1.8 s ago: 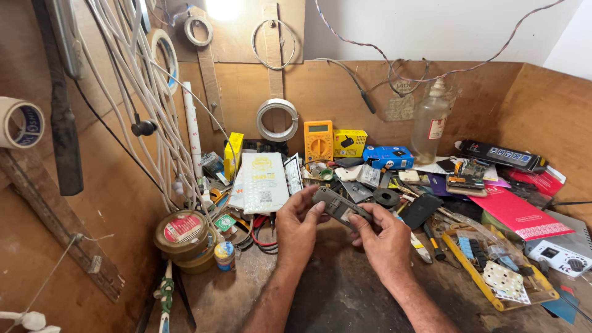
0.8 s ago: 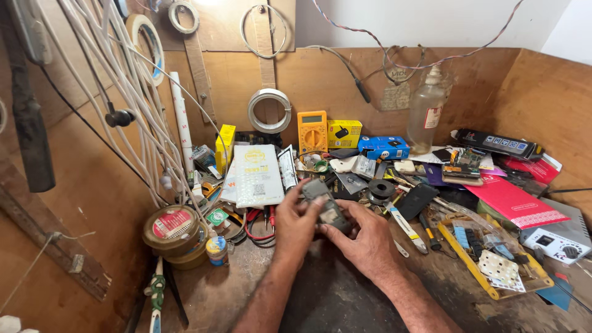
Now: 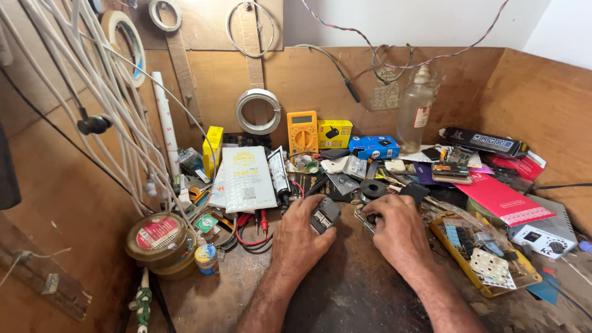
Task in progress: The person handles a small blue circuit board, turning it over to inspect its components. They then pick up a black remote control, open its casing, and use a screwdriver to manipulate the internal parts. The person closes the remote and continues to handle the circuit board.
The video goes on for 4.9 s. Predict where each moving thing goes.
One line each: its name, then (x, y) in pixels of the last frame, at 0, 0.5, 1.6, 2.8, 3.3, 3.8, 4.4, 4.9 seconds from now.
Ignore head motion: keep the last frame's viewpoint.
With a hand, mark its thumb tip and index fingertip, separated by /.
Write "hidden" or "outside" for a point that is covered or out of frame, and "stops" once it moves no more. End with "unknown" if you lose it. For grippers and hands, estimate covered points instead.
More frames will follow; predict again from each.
grey handset body (remote or phone): (323, 217) (321, 220) (320, 222) (318, 224) (317, 222) (311, 211) (302, 215) (311, 228)
black back cover: (413, 194) (397, 202) hidden (403, 196) stops
yellow screwdriver with black cap: hidden hidden (396, 190) (385, 199) (368, 215) (358, 221) stops
left hand: (333, 231)/(320, 198) (331, 233)/(317, 201) (332, 232)/(319, 206) (329, 232)/(319, 206) (328, 230)/(317, 204) (326, 218)/(309, 194) (304, 200)/(300, 188) (319, 209)/(311, 196)
right hand: (381, 223)/(368, 212) (392, 206)/(392, 193) (390, 195)/(406, 168) (381, 209)/(389, 201) (361, 226)/(368, 220) (345, 230)/(348, 214) (355, 223)/(355, 218) (346, 227)/(358, 217)

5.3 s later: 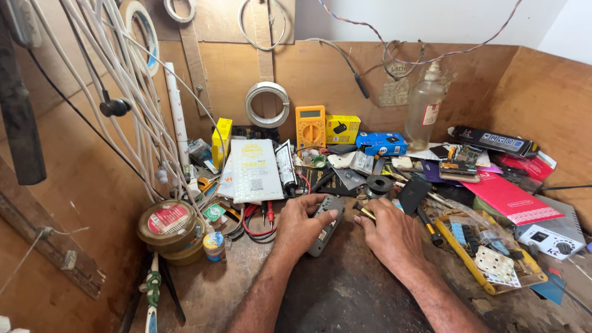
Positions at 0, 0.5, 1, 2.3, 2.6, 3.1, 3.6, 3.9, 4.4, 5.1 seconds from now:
yellow screwdriver with black cap: (367, 214) (373, 212) (370, 214) (369, 212) (376, 207) (374, 204) (354, 200) (351, 199) (370, 184) (358, 197)
left hand: (334, 215)/(327, 199) (335, 214)/(329, 201) (334, 217)/(326, 201) (335, 212)/(331, 200) (338, 212)/(336, 204) (342, 221)/(340, 209) (344, 227)/(343, 214) (343, 226)/(343, 211) (339, 220)/(339, 203) (333, 216)/(333, 200)
right hand: (357, 220)/(368, 210) (364, 218)/(370, 216) (357, 222)/(367, 214) (365, 221)/(371, 214) (364, 210)/(375, 211) (363, 209)/(369, 210) (341, 204)/(348, 206) (340, 204)/(346, 205) (363, 189)/(358, 183) (358, 199)/(369, 182)

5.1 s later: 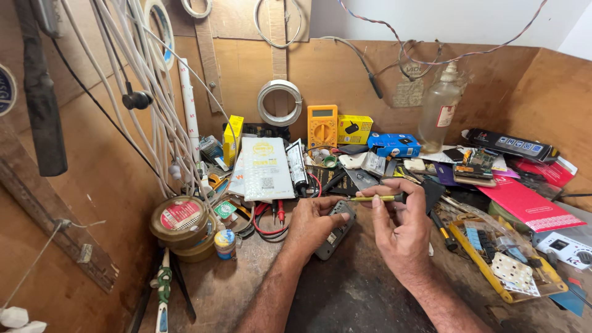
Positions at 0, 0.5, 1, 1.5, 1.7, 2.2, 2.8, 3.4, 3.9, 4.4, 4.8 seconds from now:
yellow screwdriver with black cap: (376, 198) (374, 201) (370, 201) (367, 202) (366, 202) (366, 194) (362, 192) (358, 192) stops
right hand: (376, 200)/(388, 183) (375, 202)/(384, 186) (368, 202)/(379, 187) (363, 206)/(374, 186) (360, 201)/(374, 192) (365, 195)/(381, 188) (361, 193)/(378, 186) (358, 197)/(367, 182) (356, 195)/(370, 186) (353, 196)/(366, 182) (349, 198)/(357, 188)

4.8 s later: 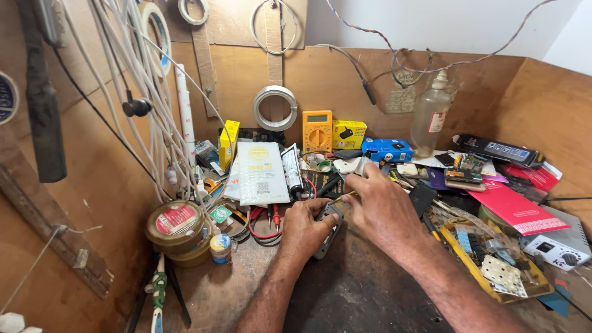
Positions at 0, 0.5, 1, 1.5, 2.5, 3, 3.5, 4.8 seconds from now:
grey handset body (remote or phone): (327, 231) (327, 231) (328, 230) (328, 227) (316, 218) (331, 214) stops
black back cover: (421, 199) (421, 199) (421, 199) (421, 199) (421, 199) (420, 196) (415, 190) (342, 216)
yellow screwdriver with black cap: (348, 195) (349, 193) hidden hidden (358, 219) (363, 229) (363, 229) hidden
left hand: (337, 217)/(332, 203) (335, 217)/(329, 203) (337, 215)/(330, 201) (336, 213)/(329, 198) (322, 195)/(309, 187) (335, 218)/(324, 187) (330, 221)/(326, 196) (319, 198)/(329, 189)
right hand: (343, 201)/(351, 191) (339, 197)/(349, 189) (345, 201)/(348, 196) (338, 198)/(343, 190) (361, 224)/(366, 221) (400, 204)/(435, 192) (414, 202)/(440, 182) (329, 233)/(331, 196)

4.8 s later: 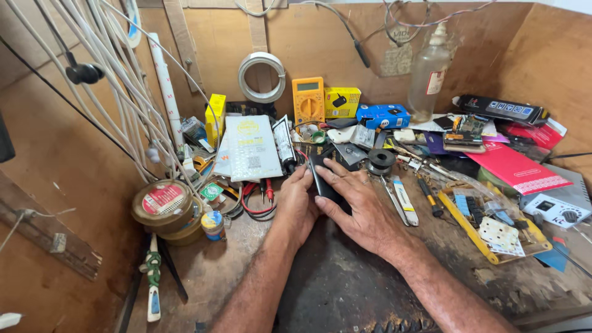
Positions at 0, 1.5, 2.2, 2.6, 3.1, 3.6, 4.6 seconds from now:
black back cover: (329, 184) (315, 179) (314, 183) (316, 185) (315, 182) (316, 182) (323, 183)
yellow screwdriver with black cap: hidden hidden (353, 191) (366, 181) hidden hidden hidden
left hand: (309, 170)/(320, 161) (290, 161)/(309, 157) (315, 172)/(313, 159) (318, 176)/(314, 158) (311, 167)/(314, 161) (300, 166)/(309, 157) (299, 168)/(303, 152)
right hand: (319, 204)/(320, 166) (318, 210)/(323, 178) (350, 190)/(355, 182) (370, 189)/(374, 178) (348, 184)/(352, 177) (324, 193)/(333, 174) (327, 199)/(326, 171)

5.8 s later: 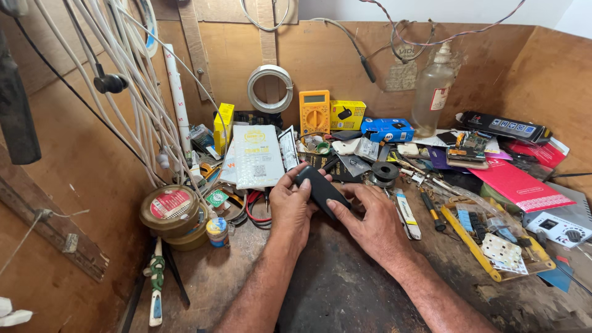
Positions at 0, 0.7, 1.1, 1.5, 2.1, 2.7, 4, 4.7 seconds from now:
grey handset body (remote or phone): hidden hidden hidden hidden (327, 197) (332, 202) (332, 183) (327, 184)
black back cover: (323, 191) (327, 190) (327, 192) (326, 194) (329, 194) (334, 195) (334, 181) (329, 181)
left hand: (307, 179)/(306, 163) (306, 171)/(311, 160) (303, 168)/(310, 167) (300, 169)/(307, 170) (300, 168)/(307, 168) (312, 180)/(316, 170) (331, 179)/(329, 173) (332, 182)/(326, 166)
right hand: (331, 205)/(341, 190) (334, 206)/(348, 202) (333, 209)/(347, 204) (331, 211)/(343, 205) (335, 209)/(347, 204) (328, 216)/(332, 190) (343, 205)/(347, 182) (336, 203)/(339, 184)

